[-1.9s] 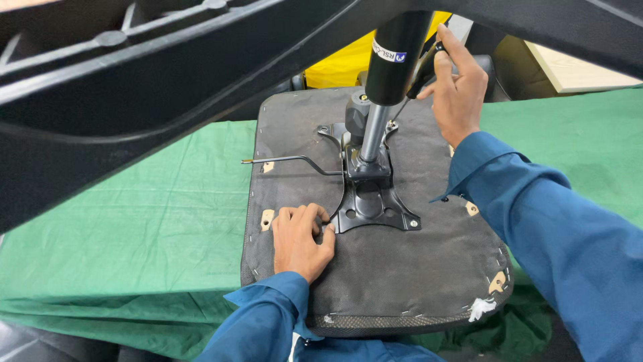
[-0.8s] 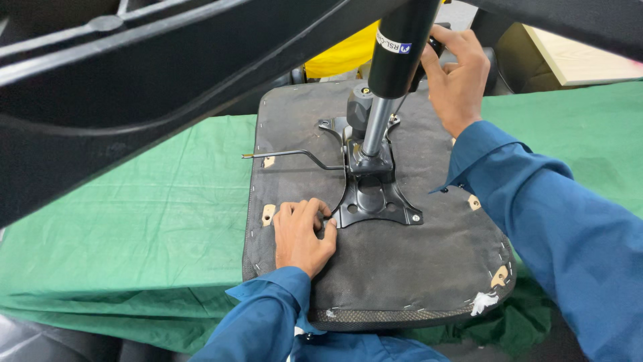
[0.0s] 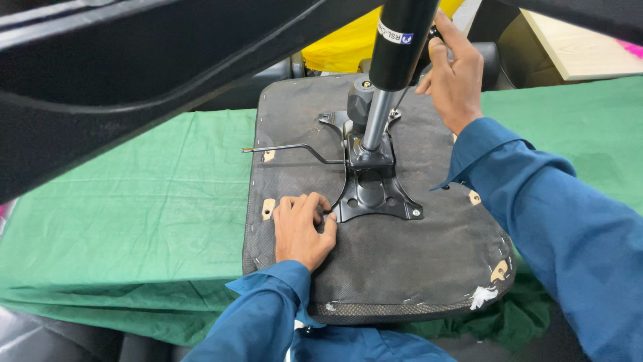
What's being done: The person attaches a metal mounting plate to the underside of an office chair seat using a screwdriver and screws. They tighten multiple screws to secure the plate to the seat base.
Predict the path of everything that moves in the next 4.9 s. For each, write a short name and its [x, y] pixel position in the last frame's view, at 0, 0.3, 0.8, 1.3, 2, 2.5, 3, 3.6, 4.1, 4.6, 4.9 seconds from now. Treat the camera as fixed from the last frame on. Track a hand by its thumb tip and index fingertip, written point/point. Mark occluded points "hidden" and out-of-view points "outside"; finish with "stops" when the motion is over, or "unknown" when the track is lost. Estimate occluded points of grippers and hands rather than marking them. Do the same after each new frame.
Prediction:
right hand: [435, 44]/[434, 14] [425, 41]/[432, 19] [432, 42]/[437, 20] [434, 46]/[437, 17] [424, 48]/[432, 23] [427, 42]/[430, 19] [426, 41]/[422, 23] [430, 37]/[432, 19] [434, 39]/[435, 20] [429, 40]/[434, 21] [428, 43]/[426, 23]

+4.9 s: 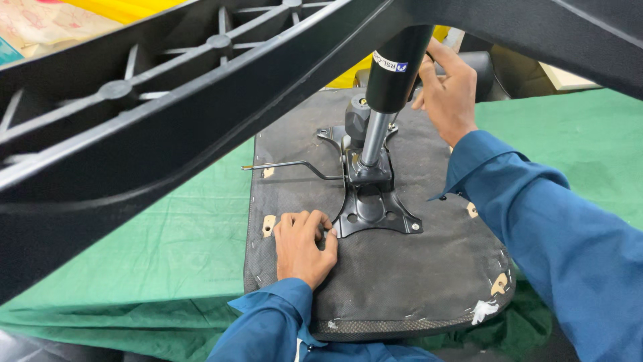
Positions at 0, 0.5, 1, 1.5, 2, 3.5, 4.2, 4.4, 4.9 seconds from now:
right hand: [422, 61]/[419, 42] [435, 59]/[428, 38] [435, 60]/[429, 38] [425, 57]/[418, 43] [423, 56]/[421, 42] [423, 64]/[427, 43] stops

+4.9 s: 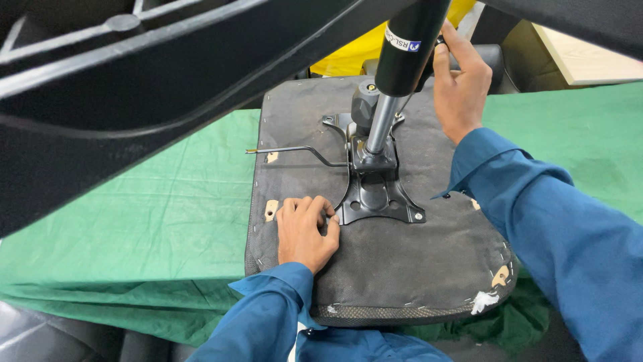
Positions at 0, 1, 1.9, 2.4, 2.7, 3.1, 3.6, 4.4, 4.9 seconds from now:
right hand: [439, 48]/[442, 23] [443, 46]/[445, 26] [427, 43]/[421, 33] [439, 37]/[427, 23] [433, 40]/[429, 26] [426, 48]/[427, 31] [430, 47]/[433, 28] [438, 45]/[441, 19] [442, 48]/[446, 18]

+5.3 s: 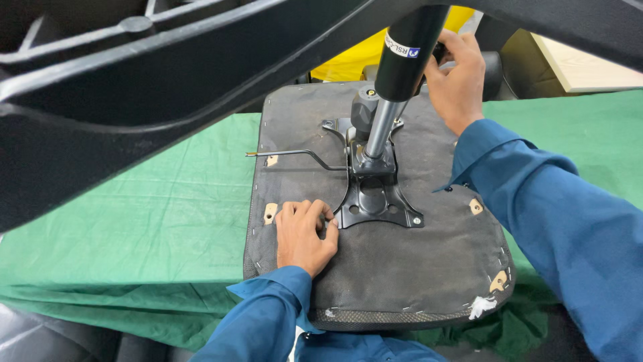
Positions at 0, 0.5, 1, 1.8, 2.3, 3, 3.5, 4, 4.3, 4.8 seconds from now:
black-handled screwdriver: [421, 82] [420, 78] [418, 78] [422, 78] [420, 83] [461, 189] [510, 275] [554, 297] [556, 248] [534, 248]
right hand: [423, 55]/[429, 34] [425, 52]/[434, 32] [426, 51]/[426, 30] [430, 51]/[439, 25] [423, 52]/[432, 31] [449, 159]/[461, 138] [458, 201]/[468, 192] [506, 194]/[521, 189] [536, 196]/[554, 187] [522, 200]/[538, 186]

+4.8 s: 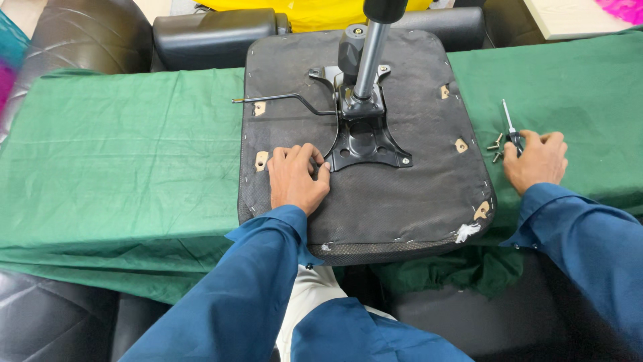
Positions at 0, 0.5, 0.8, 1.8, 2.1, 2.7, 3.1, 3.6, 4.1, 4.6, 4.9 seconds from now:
silver screw: hidden hidden hidden [461, 137] [458, 158] [485, 195] [484, 201] stops
left hand: [327, 167]/[319, 165] [327, 167]/[319, 164] [329, 165]/[319, 164] [326, 166]/[317, 162] [326, 168]/[311, 157] [338, 187]/[311, 155] stops
right hand: [503, 149]/[518, 135] [479, 144]/[474, 130] [477, 140]/[477, 131] [458, 139]/[461, 129] [463, 155]/[468, 148] [496, 195]/[497, 184] [490, 203]/[494, 191] [485, 205]/[493, 197] stops

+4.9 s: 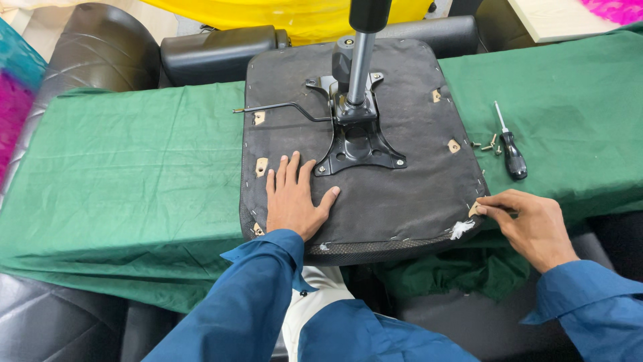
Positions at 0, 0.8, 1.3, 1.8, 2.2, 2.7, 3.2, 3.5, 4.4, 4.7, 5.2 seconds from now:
black-handled screwdriver: [509, 143] [509, 143] [509, 143] [509, 142] [508, 144] [508, 143] [564, 133] [592, 147] [587, 163] [571, 167] [559, 165]
right hand: [483, 209]/[483, 198] [484, 209]/[489, 194] [513, 153]/[527, 143] [501, 156]/[524, 144] [542, 122]/[521, 127] [496, 159]/[523, 154] [567, 147]/[575, 137] [614, 149]/[611, 149] [606, 145]/outside [585, 147]/outside [586, 147]/[623, 106]

